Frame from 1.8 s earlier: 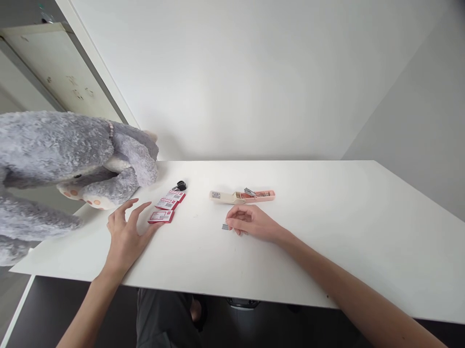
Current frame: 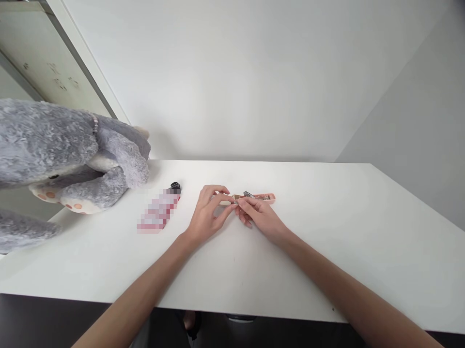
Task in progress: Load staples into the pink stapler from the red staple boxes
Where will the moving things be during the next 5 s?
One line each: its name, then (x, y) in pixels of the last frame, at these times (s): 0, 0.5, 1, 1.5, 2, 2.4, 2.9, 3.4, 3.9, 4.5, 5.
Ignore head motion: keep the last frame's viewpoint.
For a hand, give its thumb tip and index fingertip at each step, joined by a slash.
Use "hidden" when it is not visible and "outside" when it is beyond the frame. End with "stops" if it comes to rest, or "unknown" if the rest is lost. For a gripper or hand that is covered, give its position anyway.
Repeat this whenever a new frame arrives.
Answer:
pink stapler: (243, 199) (242, 200) (240, 201) (239, 201) (238, 201) (238, 201) (237, 201) (238, 202) (238, 201) (237, 192) (244, 197)
strip of staples: (236, 202) (235, 202) (255, 187) (248, 195) (249, 196) (248, 196) (248, 196) (247, 197) hidden hidden hidden
left hand: (234, 205)/(234, 203) (231, 198)/(233, 202) (218, 193)/(217, 192) (214, 192)/(214, 193) (211, 191)/(213, 192) (211, 191)/(213, 192) (211, 191)/(213, 192) (214, 192)/(214, 193) (213, 191)/(214, 192) (204, 187)/(208, 189) (216, 195)/(219, 189)
right hand: (239, 199)/(237, 214) (239, 205)/(238, 203) (258, 189)/(254, 187) (252, 197)/(249, 196) (251, 198)/(249, 197) (252, 198)/(249, 198) (252, 198)/(249, 198) (249, 199)/(247, 198) (247, 202)/(247, 197) (266, 184)/(261, 179) (265, 184)/(262, 182)

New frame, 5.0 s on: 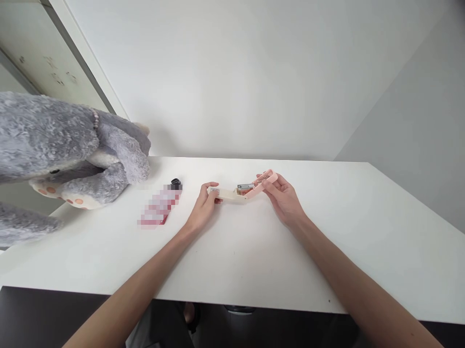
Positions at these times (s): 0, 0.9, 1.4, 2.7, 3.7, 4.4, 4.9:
pink stapler: (244, 193) (248, 198) (247, 198) (243, 196) (257, 189) stops
red staple box: (153, 218) (153, 218) (153, 218) (153, 218) (153, 218) (154, 218) (170, 213)
red staple box: (160, 205) (160, 205) (160, 205) (160, 205) (160, 205) (160, 203) (186, 196)
red staple box: (170, 195) (170, 195) (170, 195) (170, 195) (170, 195) (168, 195) (196, 189)
left hand: (216, 191)/(219, 186) (238, 204)/(238, 197) (239, 205)/(239, 199) (235, 201)/(233, 191) (207, 195)/(191, 182) (208, 199)/(194, 187) (226, 205)/(219, 191)
right hand: (264, 180)/(261, 179) (254, 189)/(252, 179) (251, 192)/(249, 182) (244, 202)/(242, 192) (255, 195)/(256, 188) stops

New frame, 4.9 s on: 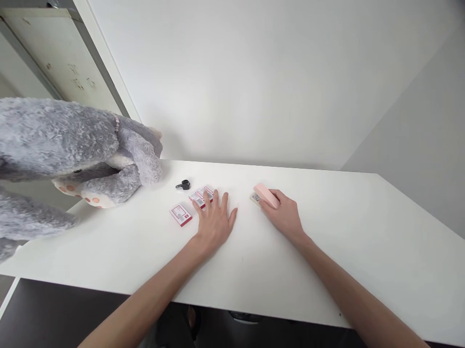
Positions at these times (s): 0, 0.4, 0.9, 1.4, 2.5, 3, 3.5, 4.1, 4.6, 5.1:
red staple box: (181, 215) (180, 215) (183, 213) (190, 206) (224, 207) (229, 208) (235, 208) (236, 209) (249, 204) (247, 204)
red staple box: (198, 199) (200, 198) (198, 197) (200, 198) (233, 204) (230, 200) (244, 201) (247, 206) (247, 210) (247, 214)
red staple box: (208, 192) (210, 194) (208, 194) (212, 194) (245, 202) (248, 217) stops
left hand: (235, 210)/(229, 195) (232, 209)/(219, 192) (230, 207)/(215, 190) (232, 205)/(219, 189) (238, 211)/(233, 192) (235, 206)/(234, 190) (248, 211)/(246, 191) (253, 219)/(246, 193) (265, 216)/(258, 189) (231, 187)/(227, 184)

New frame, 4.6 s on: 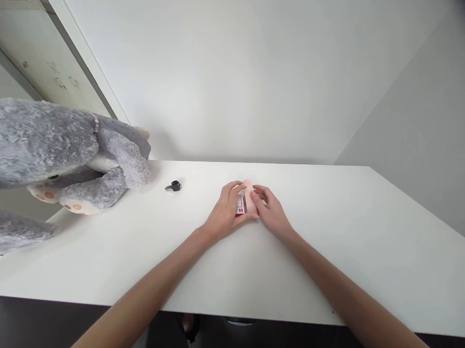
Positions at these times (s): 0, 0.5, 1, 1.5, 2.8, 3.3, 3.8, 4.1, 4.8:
pink stapler: (250, 197) (250, 199) (250, 199) (250, 199) (250, 200) (249, 195) (262, 194) (293, 192) (327, 192)
red staple box: (240, 204) (319, 198) stops
red staple box: (272, 203) (312, 200) stops
black-headed keys: (174, 186) (174, 186) (176, 185) (210, 187) (239, 191) (239, 192) (261, 191) (274, 191) (307, 187)
left hand: (257, 216)/(249, 188) (221, 188)/(218, 185) (197, 192)/(180, 180) (207, 202)/(210, 178) (208, 198)/(212, 182) (198, 192)/(200, 183) (203, 193)/(202, 185) (204, 195)/(203, 186) (214, 198)/(215, 189)
right hand: (253, 193)/(252, 188) (255, 192)/(253, 187) (255, 193)/(254, 188) (255, 192)/(253, 188) (256, 190)/(256, 181) (212, 219)/(212, 219) (229, 213)/(226, 203) (273, 207)/(264, 195) (278, 206)/(269, 198)

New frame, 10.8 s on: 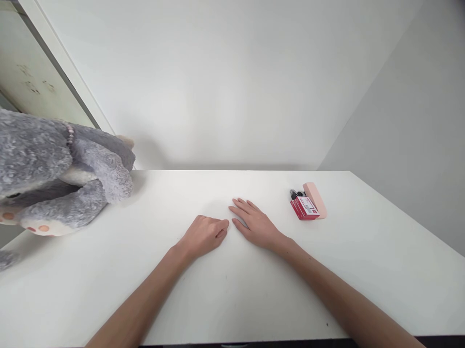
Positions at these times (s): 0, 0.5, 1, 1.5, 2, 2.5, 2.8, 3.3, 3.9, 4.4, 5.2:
right hand: (234, 220)/(228, 208) (234, 220)/(229, 208) (234, 220)/(229, 208) (234, 220)/(229, 207) (235, 220)/(229, 207) (234, 220)/(229, 208) (234, 220)/(228, 208) (234, 220)/(229, 208) (235, 220)/(229, 208) (269, 193)/(261, 182) (307, 185)/(307, 181)

